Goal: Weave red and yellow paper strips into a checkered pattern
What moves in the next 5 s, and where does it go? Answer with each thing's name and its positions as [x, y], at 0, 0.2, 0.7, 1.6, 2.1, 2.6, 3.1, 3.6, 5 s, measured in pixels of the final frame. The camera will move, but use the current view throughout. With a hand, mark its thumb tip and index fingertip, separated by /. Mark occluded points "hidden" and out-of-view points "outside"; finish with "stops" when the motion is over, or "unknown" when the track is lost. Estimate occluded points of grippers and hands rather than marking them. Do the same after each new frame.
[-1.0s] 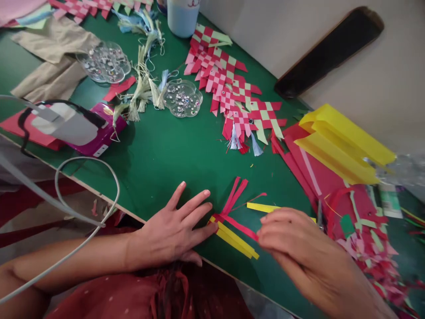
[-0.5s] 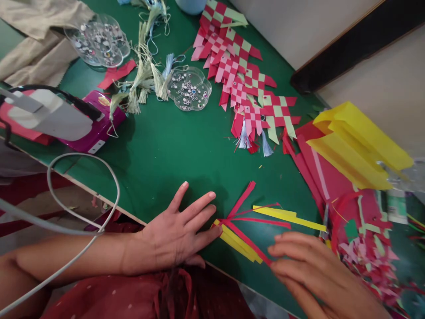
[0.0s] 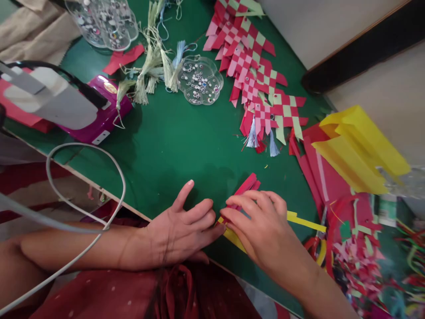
red paper strips in a partial red and yellow weave: [243, 188] [245, 186] [246, 186] [253, 187] [249, 189] [236, 214] [240, 218] [242, 216] [243, 215]
folded yellow paper strip: [296, 219] [296, 219] [296, 219] [296, 219] [296, 219] [296, 219] [284, 219] [291, 212] [384, 256]
left hand: [209, 257]/[225, 224] [209, 256]/[224, 224] [210, 256]/[225, 224] [211, 253]/[223, 226] [210, 251]/[220, 227] [211, 256]/[224, 226] [211, 266]/[226, 230] [209, 267]/[227, 231] [208, 268]/[227, 231]
right hand: [231, 217]/[223, 216] [228, 215]/[225, 219] [228, 214]/[227, 221] [230, 212]/[227, 222] [228, 216]/[226, 223] [257, 229]/[245, 227] [295, 226]/[289, 208] [294, 227]/[283, 221] [252, 219]/[266, 193]

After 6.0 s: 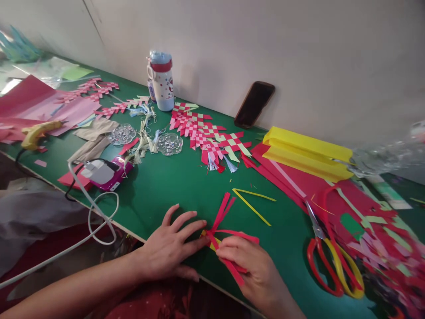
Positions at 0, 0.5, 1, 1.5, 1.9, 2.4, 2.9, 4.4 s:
red paper strips in a partial red and yellow weave: [218, 223] [215, 218] [216, 218] [214, 214] [215, 216] [213, 217] [213, 220] [215, 220]
folded yellow paper strip: [251, 201] [251, 201] [251, 201] [251, 201] [251, 201] [251, 201] [251, 201] [250, 225]
right hand: [227, 256]/[214, 254] [232, 235]/[235, 213] [226, 221]/[236, 197] [218, 228]/[214, 224] [230, 188]/[224, 184] [226, 190]/[221, 193] [229, 240]/[228, 246] [256, 239]/[251, 233]

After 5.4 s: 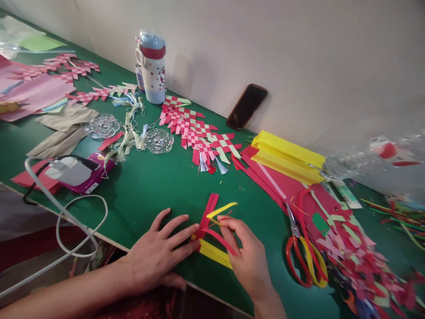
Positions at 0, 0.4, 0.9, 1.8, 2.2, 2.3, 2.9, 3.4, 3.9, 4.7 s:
folded yellow paper strip: [219, 213] [213, 221] [232, 232] [205, 228] [206, 233] [207, 234] [208, 232] [215, 220] [215, 216] [214, 213]
right hand: [224, 229]/[219, 226] [226, 235]/[221, 229] [244, 251]/[242, 244] [217, 232]/[213, 232] [216, 234]/[212, 236] [217, 235]/[212, 237] [216, 232]/[211, 232] [215, 223]/[211, 212] [210, 213]/[219, 190] [219, 229]/[219, 226]

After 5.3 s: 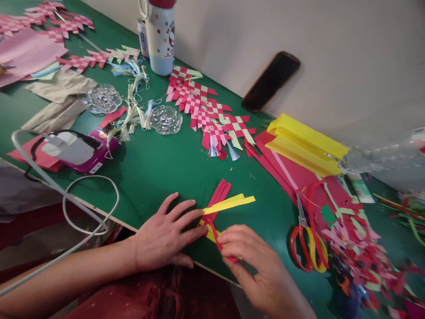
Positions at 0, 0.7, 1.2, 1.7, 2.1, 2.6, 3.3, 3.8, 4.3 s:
red paper strips in a partial red and yellow weave: [212, 213] [213, 207] [213, 207] [213, 208] [213, 208] [213, 208] [213, 205] stops
folded yellow paper strip: [228, 204] [221, 211] [219, 223] [216, 223] [215, 223] [214, 225] [211, 222] stops
right hand: [227, 254]/[219, 256] [225, 211]/[217, 199] [224, 222]/[219, 224] [223, 224]/[215, 222] [224, 226]/[215, 224] [223, 227]/[214, 226] [215, 221]/[208, 218] [215, 221]/[207, 218] [215, 218]/[207, 213]

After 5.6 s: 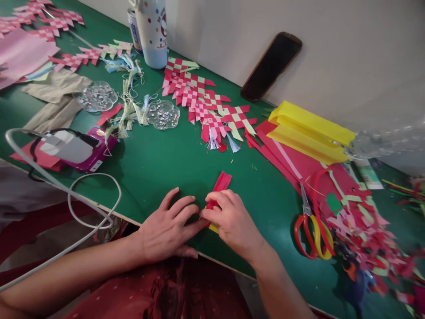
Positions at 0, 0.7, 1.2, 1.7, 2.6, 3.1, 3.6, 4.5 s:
folded yellow paper strip: hidden [224, 220] [224, 220] [222, 219] [218, 216] [222, 220] [226, 220] [234, 227]
left hand: [199, 256]/[207, 219] [200, 255]/[208, 221] [207, 243]/[209, 221] [202, 241]/[208, 217] [201, 243]/[209, 216] [202, 251]/[207, 218] [202, 254]/[210, 215] [196, 258]/[214, 218]
right hand: [211, 211]/[201, 217] [229, 222]/[226, 218] [231, 209]/[224, 204] [225, 194]/[213, 184] [221, 195]/[210, 183] [226, 194]/[214, 182] [233, 200]/[229, 180] [289, 212]/[297, 240]

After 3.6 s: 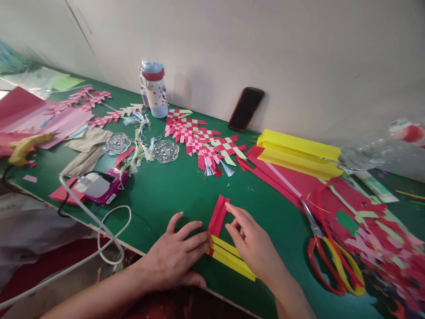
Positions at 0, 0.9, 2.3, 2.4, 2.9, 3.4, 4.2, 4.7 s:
red paper strips in a partial red and yellow weave: [216, 222] [218, 224] [214, 223] [215, 220] [219, 208] [217, 222] stops
folded yellow paper strip: [227, 247] [236, 254] [217, 241] [211, 239] [217, 242] [222, 245] [215, 242] [216, 243]
left hand: [206, 289]/[211, 243] [199, 294]/[215, 245] [203, 282]/[210, 241] [203, 281]/[210, 240] [202, 276]/[210, 241] [203, 291]/[211, 244] [210, 261]/[211, 245] [210, 244]/[209, 244]
right hand: [230, 224]/[224, 204] [286, 233]/[302, 265] [218, 228]/[210, 222] [214, 230]/[208, 229] [210, 228]/[210, 232] [231, 239]/[230, 236] [222, 253]/[215, 243] [222, 252]/[215, 243]

